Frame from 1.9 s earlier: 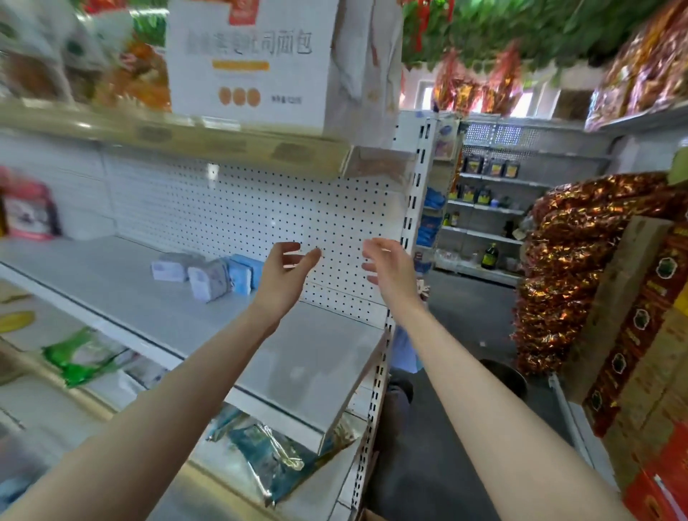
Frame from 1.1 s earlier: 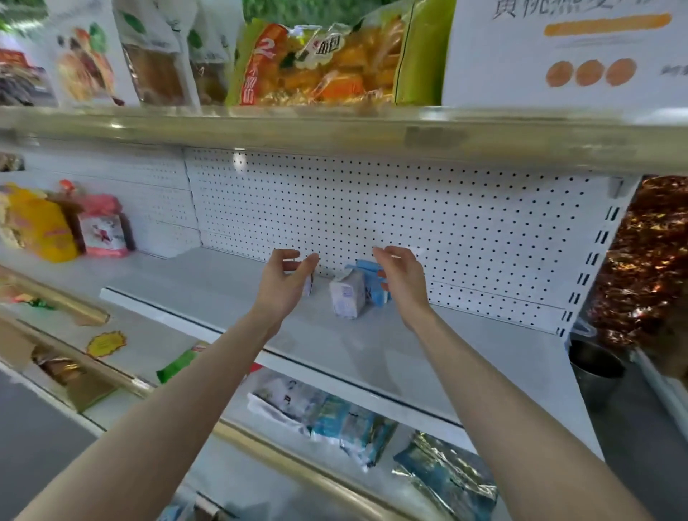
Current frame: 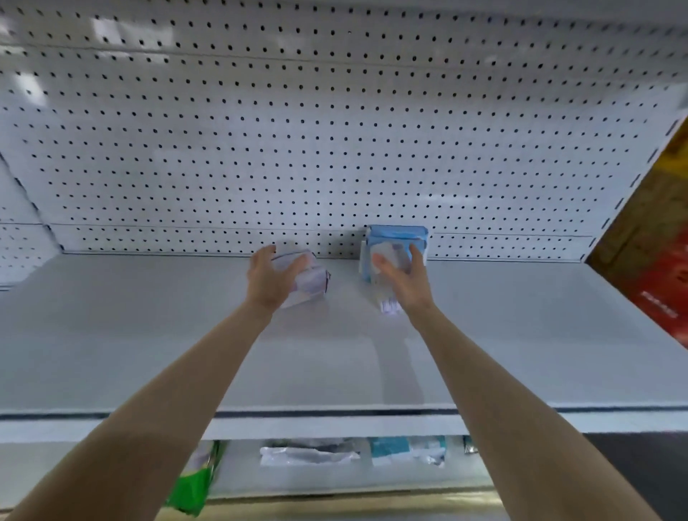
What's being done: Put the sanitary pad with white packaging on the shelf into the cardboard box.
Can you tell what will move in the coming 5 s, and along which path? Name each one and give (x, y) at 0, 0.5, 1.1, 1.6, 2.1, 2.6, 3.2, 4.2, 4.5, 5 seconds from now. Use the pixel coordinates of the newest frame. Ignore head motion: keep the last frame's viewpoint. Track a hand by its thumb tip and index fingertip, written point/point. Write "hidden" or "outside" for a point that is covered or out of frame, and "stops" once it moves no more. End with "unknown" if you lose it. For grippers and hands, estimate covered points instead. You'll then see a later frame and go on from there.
white sanitary pad pack: (302, 278) (304, 275) (301, 258) (507, 241) outside outside outside outside outside hidden
white sanitary pad pack: (388, 277) (369, 271) (371, 265) (654, 266) hidden outside outside outside outside hidden
left hand: (312, 253)/(278, 247) (308, 267)/(278, 256) (303, 256)/(275, 259) (566, 241)/(462, 219) unknown
right hand: (368, 255)/(401, 243) (350, 264)/(374, 245) (358, 256)/(384, 237) (677, 243)/outside unknown

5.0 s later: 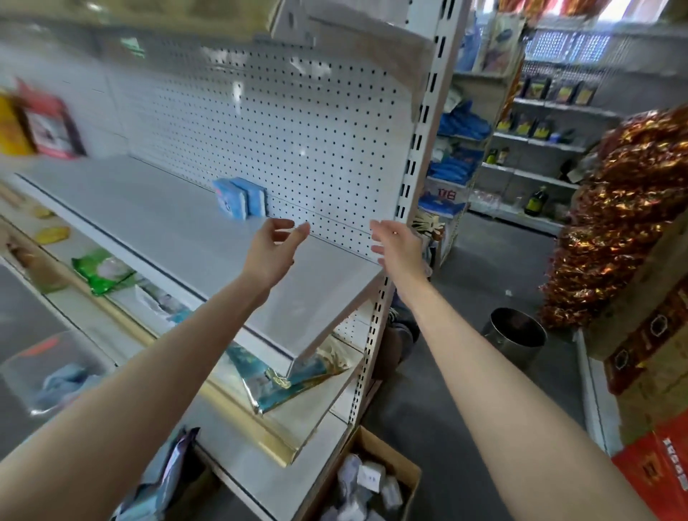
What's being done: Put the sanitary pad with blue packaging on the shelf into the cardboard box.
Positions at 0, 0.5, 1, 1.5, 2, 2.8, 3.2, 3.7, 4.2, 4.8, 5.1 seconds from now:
small bright blue sanitary pad pack: (230, 199) (230, 199) (230, 199) (234, 201) (219, 198) outside outside outside outside outside outside
small bright blue sanitary pad pack: (251, 197) (251, 197) (251, 197) (251, 197) (254, 196) (78, 137) outside outside outside outside outside
left hand: (305, 221)/(295, 223) (178, 173)/(174, 179) (160, 164)/(159, 171) (205, 171)/(200, 173) (199, 176)/(191, 176) outside outside outside outside outside outside
right hand: (370, 220)/(374, 221) (251, 170)/(264, 175) (205, 169)/(218, 171) (232, 175)/(245, 181) (234, 177)/(239, 180) (46, 92)/(53, 106) outside outside outside outside outside

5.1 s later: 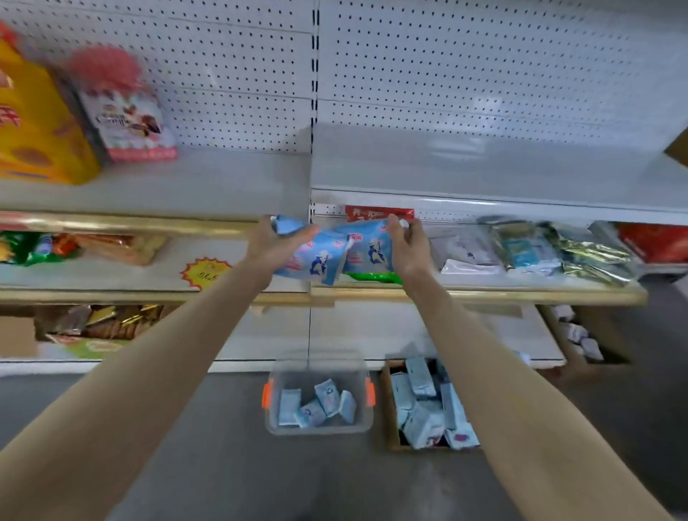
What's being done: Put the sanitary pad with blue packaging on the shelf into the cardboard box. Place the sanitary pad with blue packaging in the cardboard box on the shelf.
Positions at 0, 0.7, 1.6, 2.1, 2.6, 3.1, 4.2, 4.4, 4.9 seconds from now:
small bright blue sanitary pad pack: (312, 254) (294, 416) hidden hidden hidden hidden hidden hidden hidden
light blue pad pack with cartoon girl: hidden hidden hidden (502, 378) (502, 378) (502, 378) (493, 396) (493, 395) (503, 384)
left hand: (321, 227)/(301, 230) (313, 241)/(297, 241) (609, 18)/(564, 10) outside/(681, 73) (597, 205)/(562, 202) (527, 321)/(506, 324) (489, 389)/(474, 399) (484, 394)/(479, 398) (485, 385)/(485, 390)
right hand: (390, 215)/(392, 225) (376, 243)/(381, 248) outside outside (645, 204)/(633, 206) (559, 313)/(553, 317) (502, 391)/(502, 393) (499, 387)/(503, 393) (502, 370)/(507, 381)

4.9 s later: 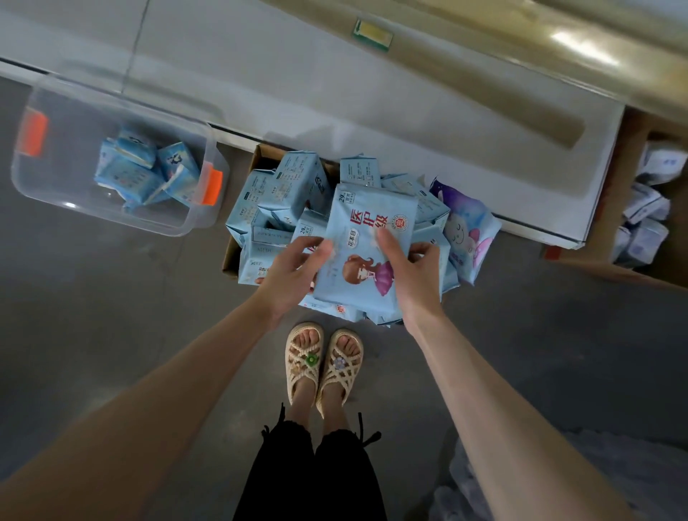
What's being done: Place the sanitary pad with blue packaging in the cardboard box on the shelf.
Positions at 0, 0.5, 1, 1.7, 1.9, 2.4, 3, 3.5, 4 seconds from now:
light blue pad pack with cartoon girl: (365, 249) (394, 262) (380, 267) (406, 267) hidden hidden hidden hidden hidden
light blue pad pack with cartoon girl: (310, 232) (322, 260) (317, 262) (255, 211) hidden hidden hidden hidden hidden
left hand: (327, 237)/(331, 244) (323, 243)/(290, 232) (324, 255)/(305, 248) (255, 175)/(230, 190) unknown
right hand: (370, 221)/(394, 242) (407, 250)/(419, 246) (391, 258)/(404, 252) (424, 218)/(454, 210) unknown

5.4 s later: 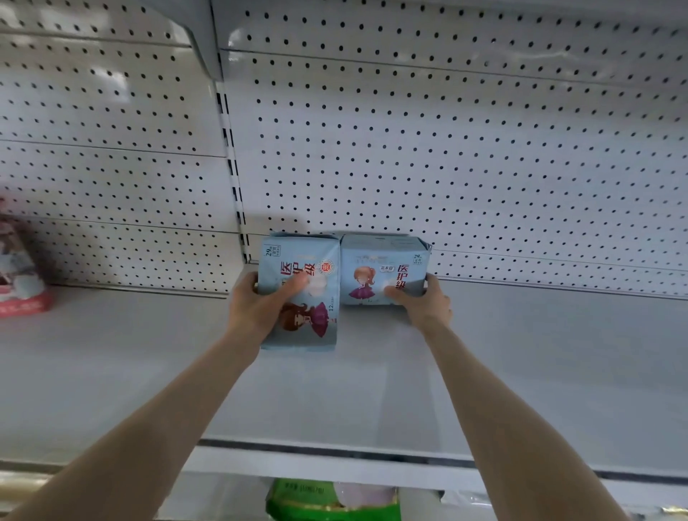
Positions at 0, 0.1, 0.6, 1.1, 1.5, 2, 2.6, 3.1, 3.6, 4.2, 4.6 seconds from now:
light blue pad pack with cartoon girl: (383, 270) (377, 267) (372, 266) (379, 248) stops
light blue pad pack with cartoon girl: (299, 291) (296, 289) (299, 296) (355, 322) (381, 293) (376, 298) (374, 300) (380, 293) (371, 291) stops
left hand: (310, 275)/(284, 278) (303, 270)/(281, 275) (309, 278)/(289, 278) (371, 317)/(352, 305) (361, 317)/(343, 307) (349, 289)/(349, 281) (337, 263)/(365, 268) (345, 259)/(375, 266) (363, 291)/(352, 288) outside unknown
right hand: (386, 287)/(415, 277) (381, 282)/(410, 273) (390, 273)/(419, 268) (391, 287)/(385, 288) (434, 301)/(425, 295) (428, 289)/(418, 290) (423, 271)/(404, 273) (429, 266)/(407, 268) (447, 276)/(442, 279) outside unknown

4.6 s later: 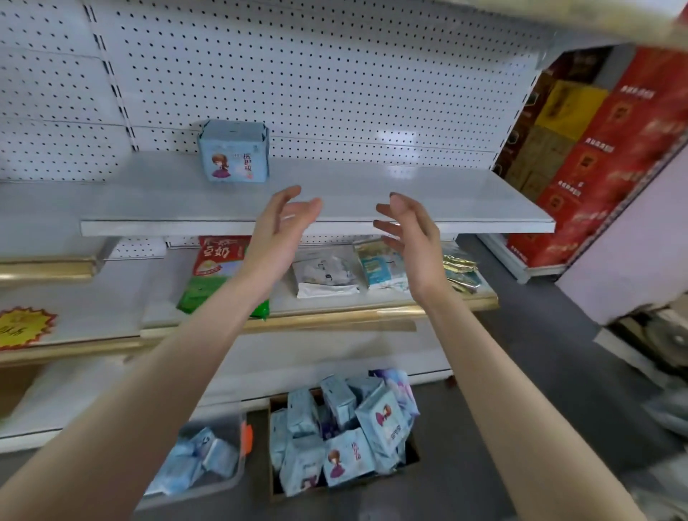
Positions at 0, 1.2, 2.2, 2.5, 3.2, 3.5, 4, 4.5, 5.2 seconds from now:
light blue pad pack with cartoon girl: (384, 419) (384, 419) (387, 423) (399, 416) (409, 318) (392, 251) (261, 202) (135, 187) (146, 156)
left hand: (322, 197)/(307, 184) (386, 388)/(371, 392) (384, 422)/(369, 417) (387, 415)/(377, 417) (394, 309)/(382, 312) (390, 234)/(358, 246) (240, 178)/(210, 191) (85, 174)/(79, 180) (118, 146)/(117, 142)
right hand: (391, 201)/(386, 196) (419, 381)/(417, 383) (401, 434)/(404, 435) (411, 417)/(411, 421) (424, 307)/(422, 304) (411, 233)/(408, 234) (287, 177)/(290, 177) (155, 156)/(182, 158) (167, 145)/(182, 147)

